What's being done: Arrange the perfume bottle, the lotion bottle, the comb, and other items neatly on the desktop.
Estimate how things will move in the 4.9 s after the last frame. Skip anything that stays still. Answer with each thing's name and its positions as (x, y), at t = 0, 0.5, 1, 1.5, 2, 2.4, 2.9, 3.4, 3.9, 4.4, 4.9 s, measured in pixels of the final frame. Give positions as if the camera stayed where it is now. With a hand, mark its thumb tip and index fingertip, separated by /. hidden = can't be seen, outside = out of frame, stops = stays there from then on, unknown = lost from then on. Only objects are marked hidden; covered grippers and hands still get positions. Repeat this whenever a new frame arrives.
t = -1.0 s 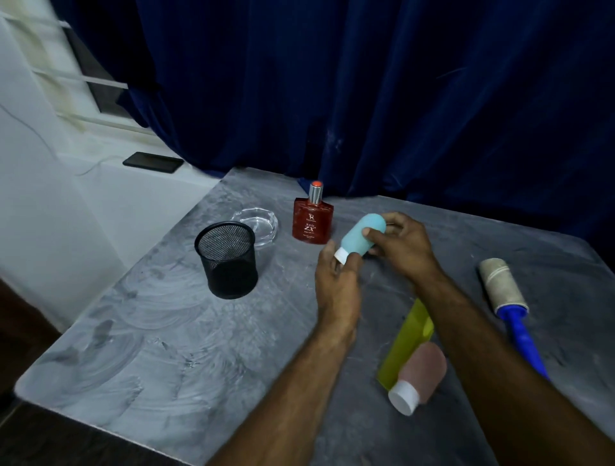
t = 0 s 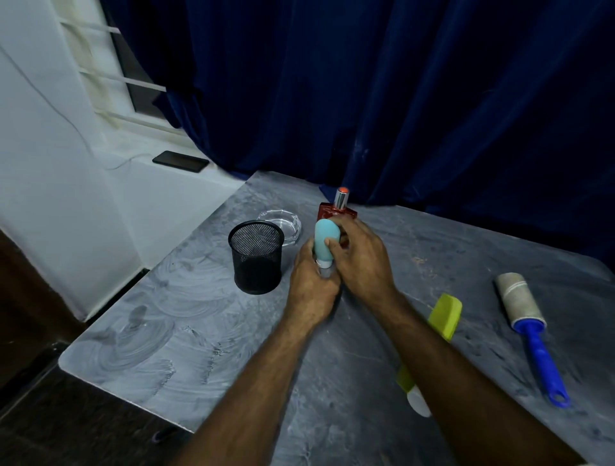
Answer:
pink squeeze bottle: (419, 401) (419, 401) (419, 401) (419, 401) (419, 401) (456, 388) (388, 304) (319, 267) (320, 273) stops
left hand: (345, 255)/(323, 233) (346, 256)/(326, 235) (348, 256)/(325, 236) (346, 263)/(318, 236) (386, 330)/(377, 281) (449, 400)/(433, 361) (386, 320)/(368, 287) (328, 288)/(312, 258) (334, 308)/(313, 263) (330, 311)/(306, 267) (331, 323)/(292, 264)
right hand: (329, 238)/(333, 218) (333, 239)/(338, 221) (331, 240)/(337, 221) (331, 242)/(337, 224) (447, 321)/(453, 298) (458, 372)/(464, 357) (383, 319)/(386, 305) (321, 278)/(327, 262) (320, 283)/(326, 269) (319, 287)/(324, 276) (347, 291)/(354, 269)

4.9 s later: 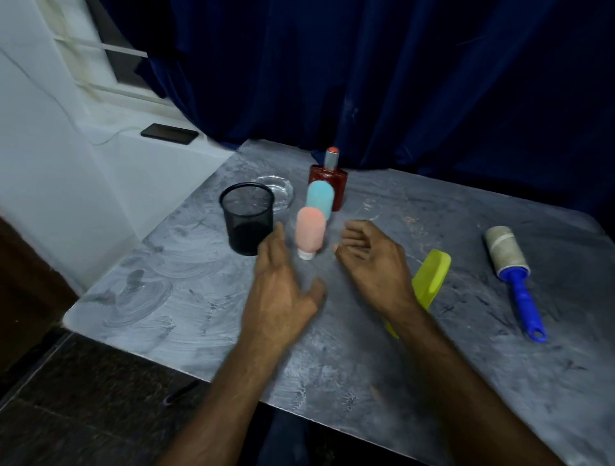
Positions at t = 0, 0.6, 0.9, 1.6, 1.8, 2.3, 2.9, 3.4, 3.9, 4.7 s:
yellow-green comb: (426, 286) (419, 294) (419, 293) (426, 235) (403, 202) (352, 235) (347, 244) (345, 243) (348, 241) (352, 243)
lint roller with blue handle: (514, 275) (514, 275) (514, 275) (514, 275) (514, 275) (514, 275) (514, 275) (514, 275) (495, 265) (463, 250)
left hand: (322, 276)/(282, 223) (404, 335)/(396, 309) (407, 331)/(400, 302) (401, 292)/(392, 262) (397, 257)/(388, 233) (353, 269)/(347, 251) (354, 277)/(341, 262) (348, 275)/(338, 263) (350, 277)/(346, 260) (469, 287)/(472, 277)
right hand: (338, 246)/(344, 225) (449, 265)/(455, 256) (445, 258)/(450, 252) (454, 192)/(456, 169) (421, 162)/(424, 147) (360, 210)/(362, 205) (354, 215)/(354, 210) (355, 214)/(355, 208) (507, 231)/(504, 227) (468, 283)/(464, 287)

